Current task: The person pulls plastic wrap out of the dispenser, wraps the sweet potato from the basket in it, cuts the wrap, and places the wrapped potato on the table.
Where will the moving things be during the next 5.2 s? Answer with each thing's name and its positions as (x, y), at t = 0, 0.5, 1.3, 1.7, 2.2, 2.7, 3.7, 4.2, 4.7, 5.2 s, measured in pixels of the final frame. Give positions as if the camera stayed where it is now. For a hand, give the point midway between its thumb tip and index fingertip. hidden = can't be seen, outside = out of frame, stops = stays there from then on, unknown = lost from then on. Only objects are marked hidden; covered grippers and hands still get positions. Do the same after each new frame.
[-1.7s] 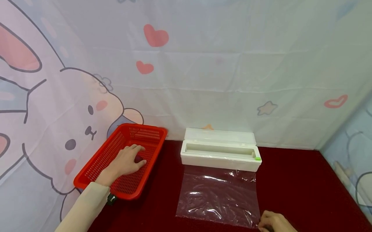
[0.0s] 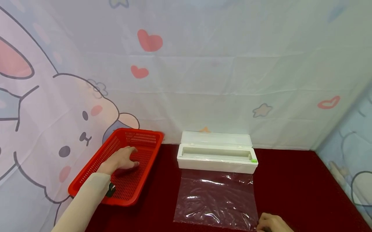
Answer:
purple sweet potato: (128, 168) (128, 168) (129, 166) (130, 166) (131, 166) (130, 164) (131, 159) (132, 157) (133, 154) (135, 153)
left hand: (141, 156) (140, 158) (138, 164) (136, 166) (137, 165) (137, 163) (138, 159) (140, 155) (141, 153) (142, 152)

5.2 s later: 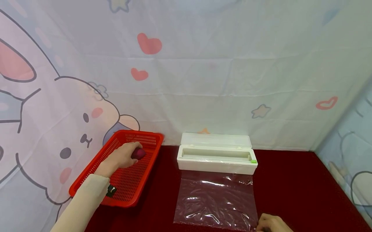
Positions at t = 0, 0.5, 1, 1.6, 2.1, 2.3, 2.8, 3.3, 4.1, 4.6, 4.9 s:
purple sweet potato: (135, 153) (137, 152) (141, 152) (147, 151) (152, 151) (154, 151) (159, 152) (162, 153) (170, 153) (173, 154) (176, 155)
left hand: (142, 153) (144, 151) (148, 151) (153, 150) (158, 150) (160, 150) (163, 150) (168, 151) (174, 151) (177, 153) (180, 154)

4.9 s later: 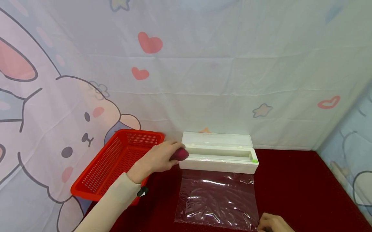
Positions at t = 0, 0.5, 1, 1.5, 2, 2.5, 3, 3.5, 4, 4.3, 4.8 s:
purple sweet potato: (177, 155) (183, 158) (188, 160) (194, 162) (199, 165) (205, 166) (209, 168) (212, 171) (214, 175) (215, 176) (216, 178)
left hand: (181, 153) (186, 156) (191, 157) (197, 159) (202, 163) (207, 164) (211, 166) (214, 167) (217, 171) (218, 172) (219, 173)

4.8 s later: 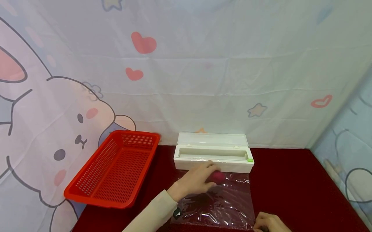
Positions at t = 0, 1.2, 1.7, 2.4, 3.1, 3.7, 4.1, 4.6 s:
purple sweet potato: (213, 178) (213, 183) (213, 187) (214, 192) stops
left hand: (216, 173) (215, 178) (215, 182) (216, 187) (217, 189) (217, 188) (216, 187) (213, 184)

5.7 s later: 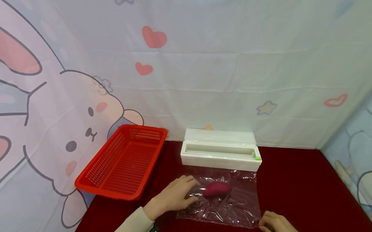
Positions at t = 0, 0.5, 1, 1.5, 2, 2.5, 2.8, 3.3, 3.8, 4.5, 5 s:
clear plastic wrap sheet: (220, 196) (220, 196) (220, 196) (220, 196) (220, 196) (220, 195) (220, 194) (220, 193) (220, 191) (220, 189) (220, 187)
left hand: (197, 188) (190, 199) (186, 209) (184, 213) (183, 213) (182, 210) (182, 208) (184, 203) (183, 199) (181, 196) (181, 192)
right hand: (254, 221) (253, 222) (254, 222) (254, 222) (254, 222) (254, 223) (255, 223) (255, 219) (256, 216) (256, 212) (256, 208)

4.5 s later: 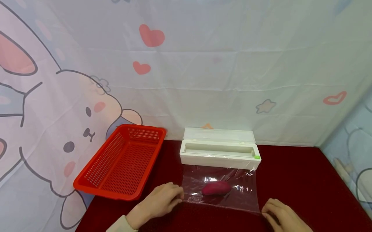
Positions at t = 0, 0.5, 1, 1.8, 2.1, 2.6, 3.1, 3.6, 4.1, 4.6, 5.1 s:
left hand: (181, 195) (181, 192) (181, 188) (182, 181) (182, 179) (182, 176) (182, 173) stops
right hand: (255, 210) (256, 206) (257, 201) (255, 191) (255, 187) (253, 182) (252, 178) (250, 175) (248, 174) (247, 176) (246, 179)

